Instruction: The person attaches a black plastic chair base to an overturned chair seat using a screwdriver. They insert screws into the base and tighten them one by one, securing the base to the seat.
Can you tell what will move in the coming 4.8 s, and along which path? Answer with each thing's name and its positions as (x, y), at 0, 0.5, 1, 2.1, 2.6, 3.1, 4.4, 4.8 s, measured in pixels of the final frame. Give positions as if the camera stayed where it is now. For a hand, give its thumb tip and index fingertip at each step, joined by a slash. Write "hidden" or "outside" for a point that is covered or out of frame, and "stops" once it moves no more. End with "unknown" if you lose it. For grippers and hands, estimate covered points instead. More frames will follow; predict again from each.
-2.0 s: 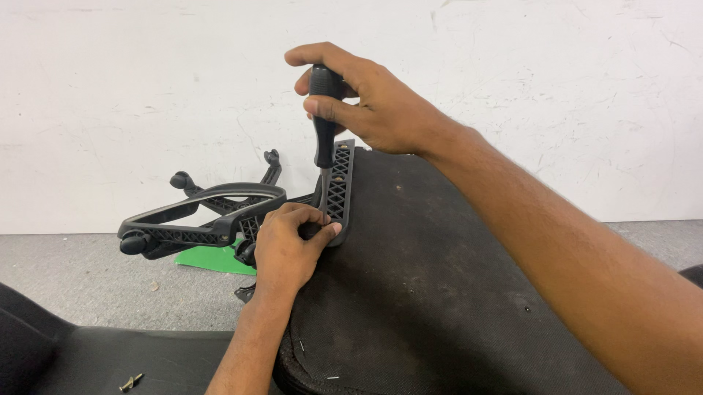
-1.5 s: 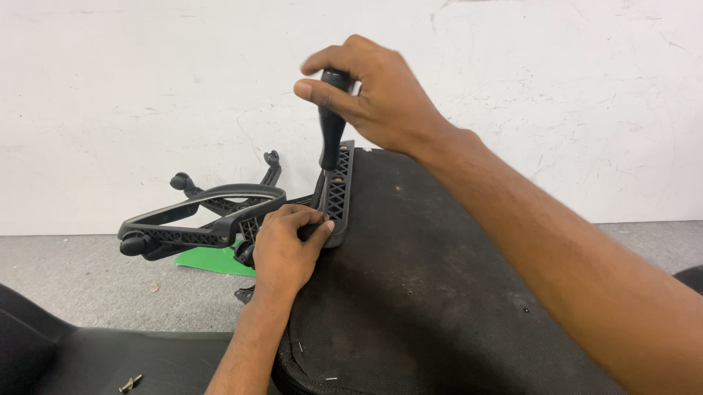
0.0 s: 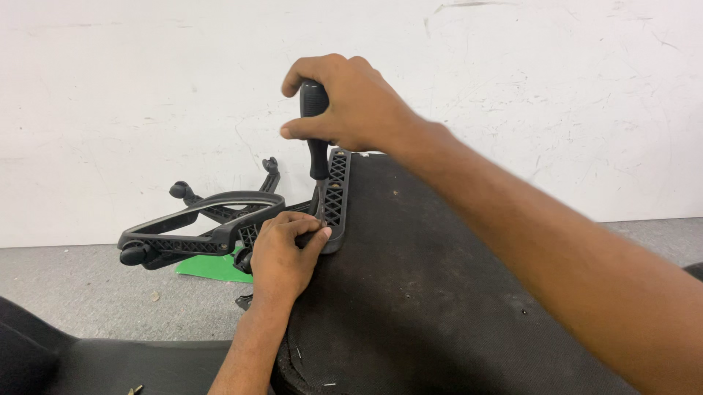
left hand: (327, 231)/(320, 228) (327, 231)/(321, 226) (318, 230)/(320, 227) (331, 216)/(325, 199) (357, 160)/(312, 140) (322, 136)/(310, 98) (337, 141)/(277, 66) (329, 143)/(281, 71)
right hand: (290, 132)/(300, 91) (289, 96)/(283, 77) (297, 107)/(299, 87) (321, 74)/(302, 56) (322, 89)/(306, 61) (319, 96)/(305, 70) (296, 92)/(300, 80) (302, 83)/(296, 64)

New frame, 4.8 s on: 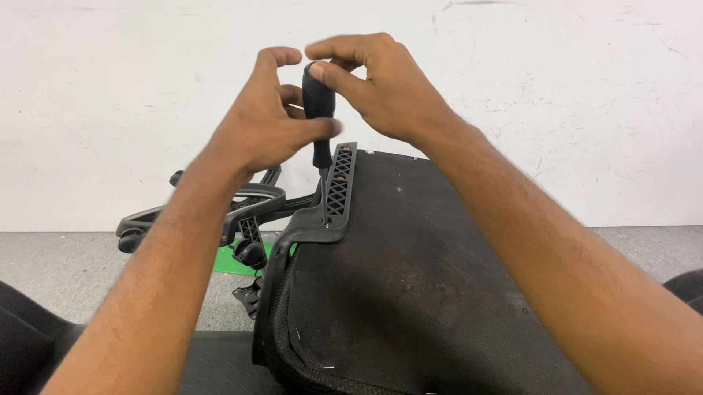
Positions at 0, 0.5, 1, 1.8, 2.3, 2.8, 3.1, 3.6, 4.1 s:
black-handled screwdriver: (321, 143) (320, 145) (321, 137) (329, 148) (327, 137) (330, 136) (332, 135) (331, 136) (335, 149)
left hand: (336, 130)/(290, 54) (331, 134)/(307, 69) (340, 151)/(299, 89) (333, 194)/(332, 182) (330, 182)/(336, 181) (328, 176)/(341, 163) (331, 175)/(343, 163) (339, 162)/(328, 138) (350, 127)/(342, 114)
right hand: (312, 66)/(306, 47) (301, 85)/(288, 63) (311, 106)/(296, 50) (286, 122)/(311, 85) (317, 96)/(312, 63) (321, 88)/(321, 55) (324, 89)/(324, 56) (321, 83)/(315, 55) (325, 105)/(336, 89)

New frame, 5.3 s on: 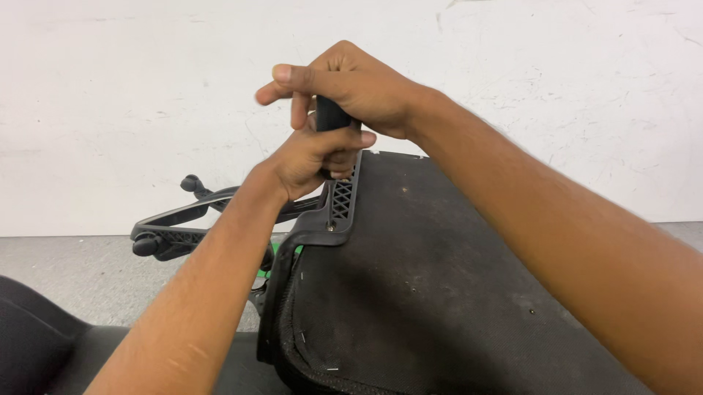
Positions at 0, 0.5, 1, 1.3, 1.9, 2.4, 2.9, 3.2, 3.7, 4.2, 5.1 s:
black-handled screwdriver: (333, 127) (329, 137) (333, 144) (337, 145) (331, 147) (338, 149) (324, 154) (326, 145) (318, 152) (337, 150) (338, 143)
left hand: (369, 135)/(341, 139) (358, 153)/(349, 143) (346, 201)/(340, 189) (335, 207)/(336, 211) (333, 203)/(335, 207) (330, 207)/(335, 209) (329, 207)/(336, 209) (326, 204)/(336, 204) (327, 207)/(335, 204) (333, 212)/(334, 205) (335, 219)/(334, 205)
right hand: (286, 76)/(299, 112) (301, 43)/(314, 87) (315, 117)/(318, 77) (315, 112)/(316, 70) (315, 125)/(305, 79) (331, 108)/(330, 78) (311, 119)/(289, 79) (289, 105)/(309, 81) (307, 110)/(284, 103) (334, 40)/(353, 95) (319, 101)/(319, 78)

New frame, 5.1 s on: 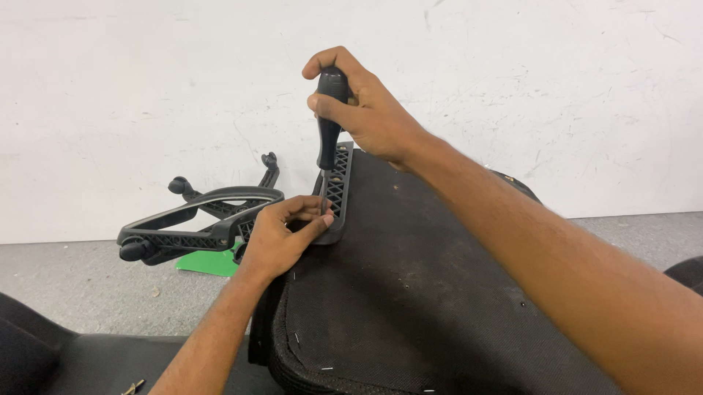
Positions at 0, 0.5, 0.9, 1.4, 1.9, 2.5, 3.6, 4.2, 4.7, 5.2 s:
black-handled screwdriver: (328, 144) (320, 145) (317, 145) (310, 151) (324, 154) (337, 149) (319, 155) (323, 152) (322, 151) (325, 147)
left hand: (328, 219)/(326, 205) (331, 209)/(325, 199) (330, 215)/(326, 205) (329, 220)/(325, 203) (320, 227)/(325, 199) (314, 226)/(324, 201) (330, 211)/(326, 203) stops
right hand: (308, 102)/(306, 79) (312, 112)/(310, 66) (298, 106)/(290, 54) (290, 126)/(264, 74) (328, 133)/(285, 78) (338, 127)/(318, 82) (326, 136)/(284, 103) (331, 135)/(293, 104) (302, 124)/(287, 70) (310, 117)/(307, 74)

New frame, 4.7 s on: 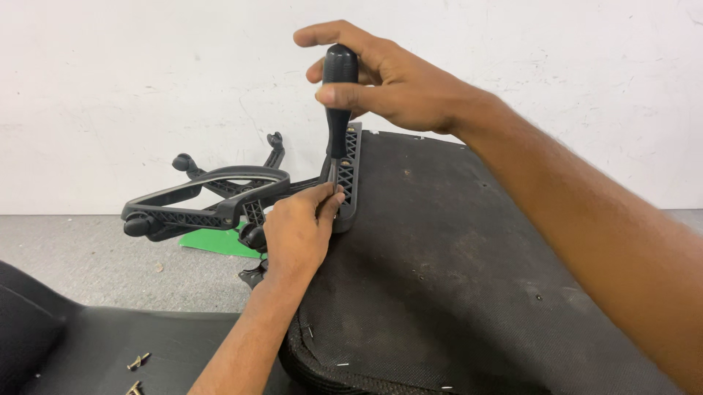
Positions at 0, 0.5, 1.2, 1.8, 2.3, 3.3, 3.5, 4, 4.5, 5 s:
black-handled screwdriver: (337, 131) (339, 127) (335, 126) (331, 133) (326, 130) (316, 145) (325, 139) (355, 133) (332, 134) (336, 132)
left hand: (340, 193)/(337, 188) (339, 193)/(336, 186) (339, 195)/(334, 186) (336, 204)/(333, 191) (337, 209)/(334, 191) (340, 210)/(339, 193) (342, 212)/(336, 192) (338, 214)/(334, 195) (340, 214)/(333, 202) (339, 206)/(334, 196)
right hand: (317, 100)/(301, 39) (324, 93)/(321, 44) (327, 83)/(309, 31) (316, 99)/(302, 48) (299, 93)/(292, 42) (281, 109)/(273, 58) (297, 99)/(293, 55) (341, 90)/(369, 58) (328, 102)/(315, 36) (333, 112)/(322, 41)

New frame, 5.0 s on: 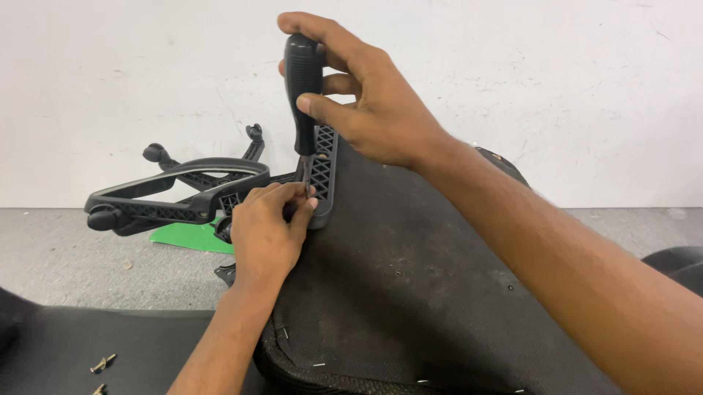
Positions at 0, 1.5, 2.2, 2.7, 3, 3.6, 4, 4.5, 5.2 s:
black-handled screwdriver: (305, 125) (304, 137) (307, 128) (350, 105) (348, 145) (366, 171) (374, 169) (400, 176) (388, 187)
brass screw with washer: (103, 363) (103, 363) (103, 363) (103, 363) (103, 363) (119, 359) (127, 357) hidden hidden
left hand: (312, 201)/(306, 191) (306, 208)/(305, 193) (303, 212)/(304, 193) (227, 241)/(231, 231) (99, 345)/(105, 333) (107, 357)/(99, 341) (114, 361)/(114, 354) (192, 292)/(182, 296) (83, 369)/(58, 376)
right hand: (302, 104)/(290, 29) (289, 112)/(285, 36) (297, 102)/(294, 23) (398, 67)/(425, 47) (397, 150)/(410, 157) (388, 187)/(401, 200) (387, 201)/(387, 183) (374, 205)/(380, 200) (365, 213)/(370, 214)

